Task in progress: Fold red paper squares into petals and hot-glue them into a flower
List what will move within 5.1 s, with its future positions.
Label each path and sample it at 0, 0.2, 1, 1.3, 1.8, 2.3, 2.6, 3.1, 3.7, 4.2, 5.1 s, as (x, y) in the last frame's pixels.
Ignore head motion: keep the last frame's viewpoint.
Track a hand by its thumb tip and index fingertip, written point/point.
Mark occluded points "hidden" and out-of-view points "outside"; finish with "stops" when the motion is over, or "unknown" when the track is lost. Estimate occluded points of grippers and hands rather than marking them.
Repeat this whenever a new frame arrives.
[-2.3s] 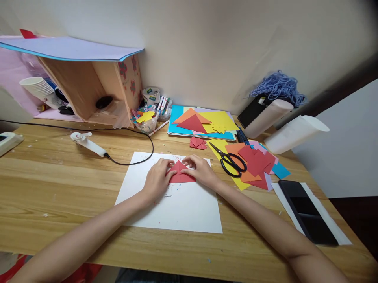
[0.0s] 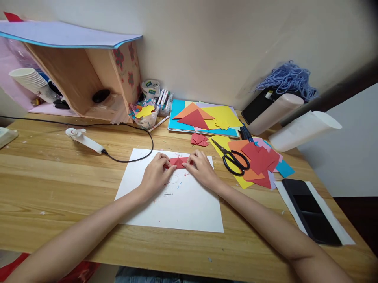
red folded paper piece: (179, 164) (179, 163) (176, 163) (176, 163) (180, 163) (179, 163) (181, 168) (178, 171) (178, 174) stops
left hand: (175, 166)/(171, 169) (174, 166)/(170, 169) (173, 166)/(166, 165) (173, 165)/(167, 165) (174, 166)/(180, 161) (177, 171)/(182, 162) (176, 168)/(180, 167) (175, 164)/(178, 169) (179, 168)/(182, 170) (179, 169)/(180, 173) (178, 169)/(179, 170)
right hand: (185, 163)/(189, 167) (184, 163)/(189, 166) (184, 165)/(181, 161) (182, 172)/(179, 172) (190, 169)/(187, 172) (187, 169)/(181, 167) (185, 167)/(182, 168) (186, 163)/(182, 164) (185, 166)/(183, 167) stops

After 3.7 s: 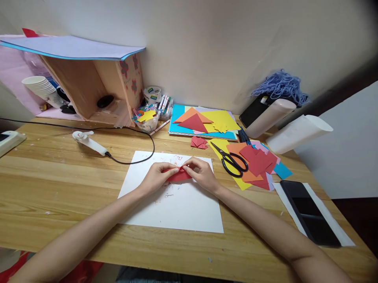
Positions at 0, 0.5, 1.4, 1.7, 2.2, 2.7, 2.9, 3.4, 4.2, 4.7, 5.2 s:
red folded paper piece: (179, 175) (180, 177) (180, 175) (179, 170) (185, 164) (185, 165) (184, 166) (183, 167) (183, 170) (183, 168) (184, 167)
left hand: (179, 169)/(182, 171) (179, 170)/(181, 174) (179, 170)/(180, 171) (176, 161)/(181, 167) (179, 161)/(188, 158) (180, 159)/(182, 163) (181, 160)/(180, 165) (183, 162)/(180, 166) (183, 163)/(182, 165) (183, 162)/(180, 165) (182, 156)/(180, 160)
right hand: (185, 167)/(183, 169) (184, 168)/(184, 171) (184, 167)/(184, 170) (186, 162)/(186, 166) (190, 158)/(190, 160) (187, 161)/(186, 161) (186, 161)/(186, 163) (185, 162)/(186, 164) (186, 162)/(187, 163) (186, 163)/(188, 166) (187, 160)/(189, 160)

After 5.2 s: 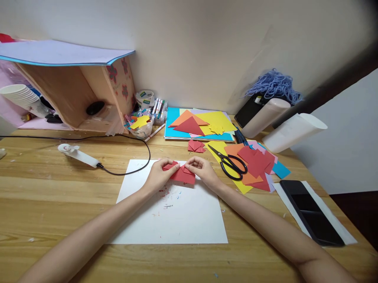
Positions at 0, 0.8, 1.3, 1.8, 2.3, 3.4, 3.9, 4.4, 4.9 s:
left hand: (179, 164)/(178, 168) (182, 171)/(181, 175) (183, 173)/(181, 177) (184, 173)/(181, 177) (183, 172)/(181, 176) stops
right hand: (185, 167)/(187, 167) (187, 171)/(184, 171) (188, 175)/(185, 175) (187, 174)/(186, 176) stops

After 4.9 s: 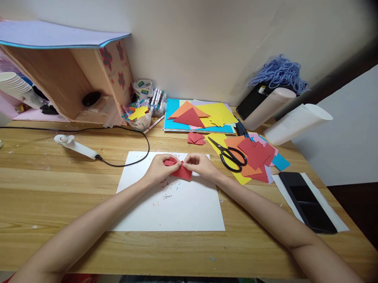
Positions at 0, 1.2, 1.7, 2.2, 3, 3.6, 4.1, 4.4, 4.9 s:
left hand: (181, 163)/(180, 166) (180, 158)/(177, 164) (182, 160)/(179, 162) (178, 161)/(171, 167) (178, 165)/(178, 169) (177, 165)/(173, 175) (177, 167)/(178, 170) stops

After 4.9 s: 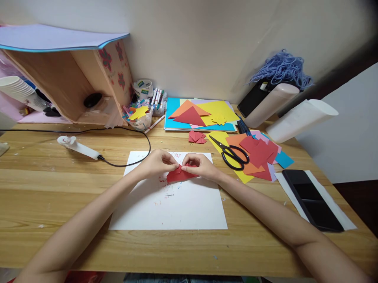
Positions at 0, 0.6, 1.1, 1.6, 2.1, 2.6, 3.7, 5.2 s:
red folded paper piece: (180, 175) (184, 170) (186, 172) (186, 172) (185, 172) (180, 158) (184, 172) (176, 168)
left hand: (178, 167)/(179, 171) (179, 164)/(179, 167) (182, 166)/(181, 168) (182, 165)/(182, 168) (182, 165)/(182, 168) (178, 153)/(176, 155) (181, 158)/(182, 163) (181, 159)/(178, 156)
right hand: (183, 168)/(184, 169) (184, 163)/(186, 165) (185, 163)/(184, 165) (185, 162)/(185, 164) (185, 163)/(185, 165) (188, 153)/(187, 154) (190, 162)/(181, 157) (183, 162)/(184, 165)

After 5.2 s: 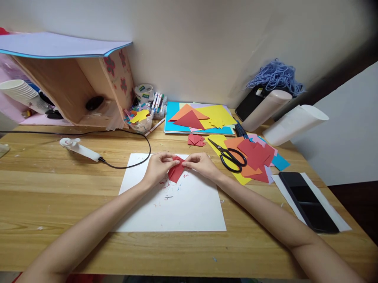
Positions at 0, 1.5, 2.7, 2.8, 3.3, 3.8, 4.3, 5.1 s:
red folded paper piece: (176, 170) (178, 171) (177, 170) (181, 171) (184, 173) (180, 159) (182, 156) (182, 160)
left hand: (181, 161)/(177, 158) (182, 162)/(180, 158) (179, 158)/(179, 161) (180, 160)/(179, 163) (181, 163)/(180, 166) (172, 152)/(171, 155) (184, 161)/(184, 163) (181, 158)/(186, 163)
right hand: (183, 164)/(184, 167) (184, 161)/(184, 166) (183, 161)/(182, 164) (184, 161)/(183, 163) (185, 162)/(183, 164) (183, 164)/(180, 160) (190, 153)/(191, 153) (192, 159)/(184, 155)

